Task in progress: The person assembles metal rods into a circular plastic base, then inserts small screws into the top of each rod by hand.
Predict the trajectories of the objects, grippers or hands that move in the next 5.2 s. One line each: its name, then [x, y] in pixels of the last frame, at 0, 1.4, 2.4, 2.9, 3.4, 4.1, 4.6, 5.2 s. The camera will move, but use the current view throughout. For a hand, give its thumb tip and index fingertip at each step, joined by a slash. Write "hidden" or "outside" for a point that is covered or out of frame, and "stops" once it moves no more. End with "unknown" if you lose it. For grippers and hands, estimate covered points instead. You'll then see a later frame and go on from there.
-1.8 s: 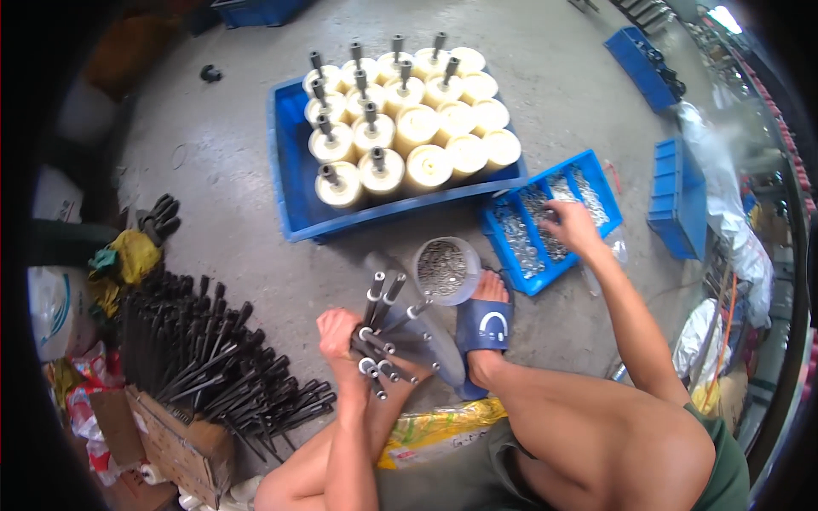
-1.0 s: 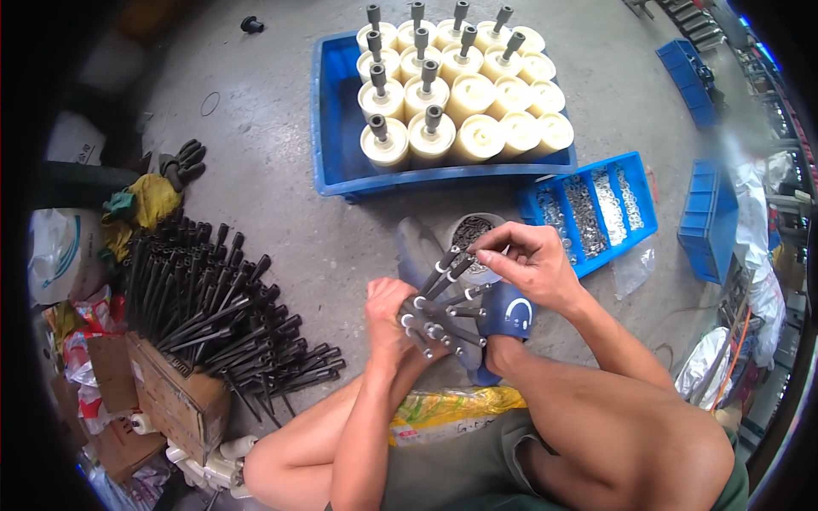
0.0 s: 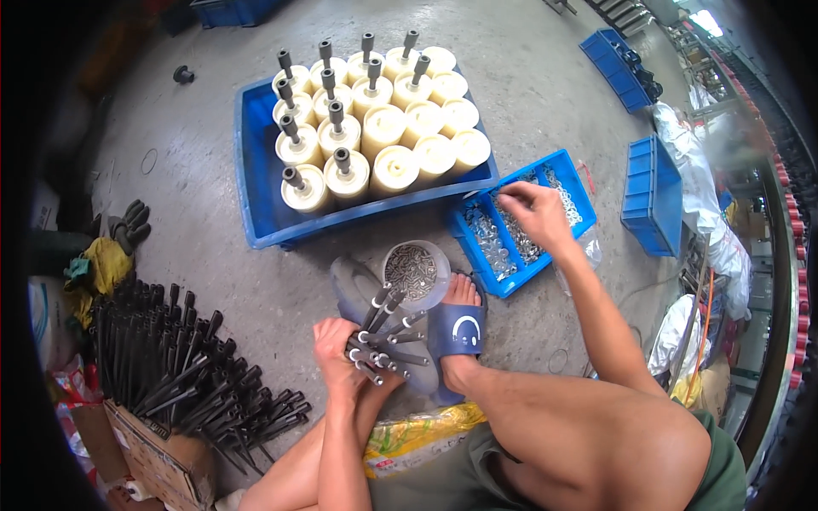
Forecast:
bundle of black metal rods: [371, 344] [379, 331] [359, 339] [348, 328] [347, 331] [367, 320] [363, 318] [347, 326]
left hand: [372, 343]/[359, 338] [371, 338]/[361, 334] [372, 344]/[365, 339] [366, 333]/[357, 326] [353, 335]/[353, 319] [360, 333]/[365, 322] [383, 334]/[381, 329] [360, 328]/[367, 320]
right hand: [498, 204]/[500, 196] [405, 276]/[400, 270] [379, 297]/[370, 286] [518, 222]/[521, 213] [514, 233]/[514, 225] [444, 290]/[448, 285] [411, 337]/[400, 325] [507, 215]/[508, 211]

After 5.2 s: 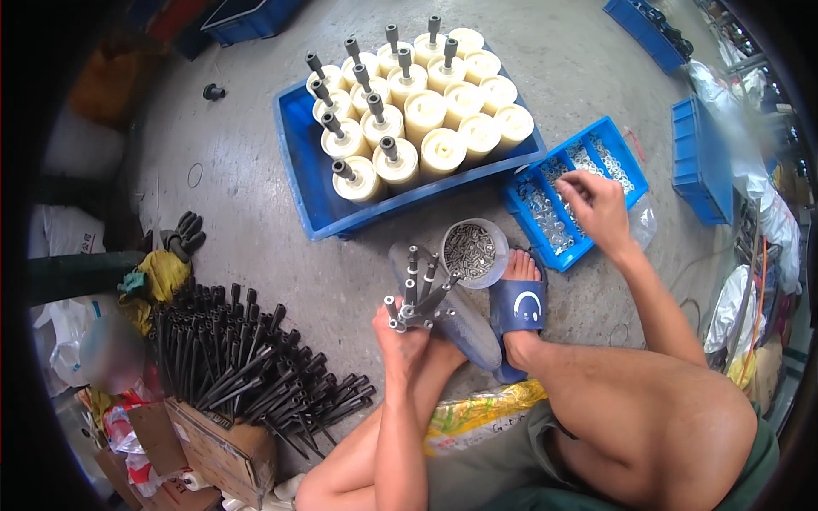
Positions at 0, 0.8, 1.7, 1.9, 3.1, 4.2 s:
right hand: [562, 187]/[562, 182] [483, 275]/[480, 266] [509, 228]/[507, 209] [576, 187]/[579, 175] [497, 232]/[495, 227] [438, 242]/[430, 211]

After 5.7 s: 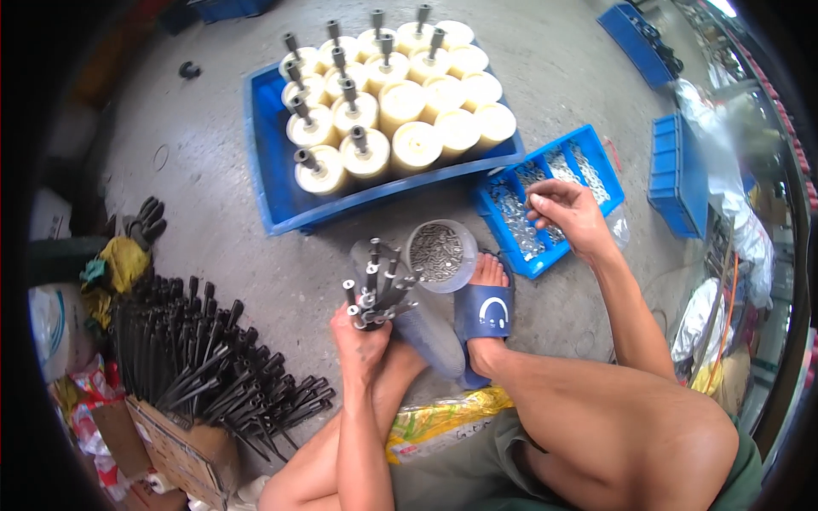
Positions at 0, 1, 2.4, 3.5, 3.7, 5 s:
bundle of black metal rods: [374, 304] [395, 294] [390, 294] [380, 298] [384, 294] [399, 301]
left hand: [378, 318]/[380, 299] [390, 307]/[392, 296] [387, 307]/[395, 296] [377, 315]/[376, 304] [384, 313]/[383, 303] [390, 311]/[386, 306]
right hand: [534, 198]/[526, 191] [408, 296]/[408, 284] [416, 310]/[408, 297] [555, 211]/[557, 208] [559, 206]/[559, 204] [414, 288]/[404, 268]

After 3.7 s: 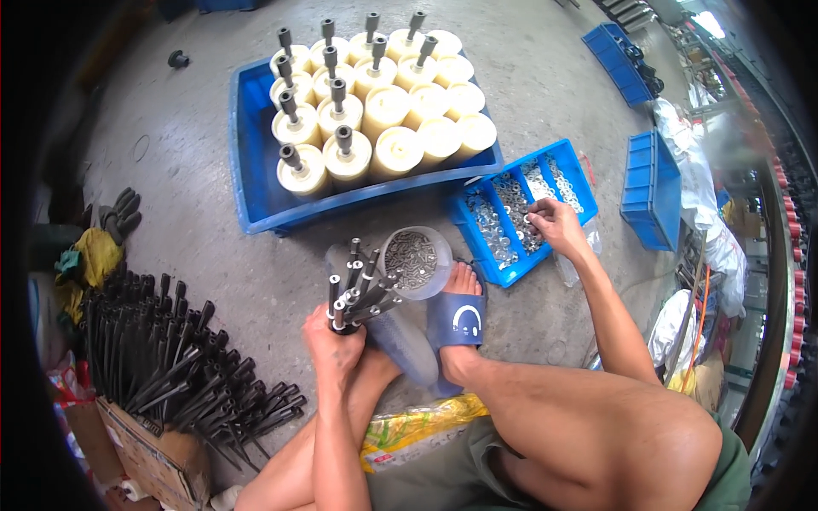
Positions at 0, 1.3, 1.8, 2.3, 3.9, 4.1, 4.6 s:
bundle of black metal rods: [354, 301] [369, 308] [368, 309] [367, 307] [372, 301] [352, 310] [302, 312]
left hand: [353, 321]/[352, 310] [360, 318]/[355, 314] [359, 317]/[353, 313] [359, 318]/[354, 313] [361, 318]/[358, 307] [348, 319]/[340, 316] [338, 310]/[328, 306]
right hand: [529, 216]/[529, 214] [387, 293]/[377, 273] [386, 292]/[376, 276] [526, 200]/[529, 193] [389, 306]/[371, 300] [365, 284]/[348, 249] [347, 343]/[308, 264]

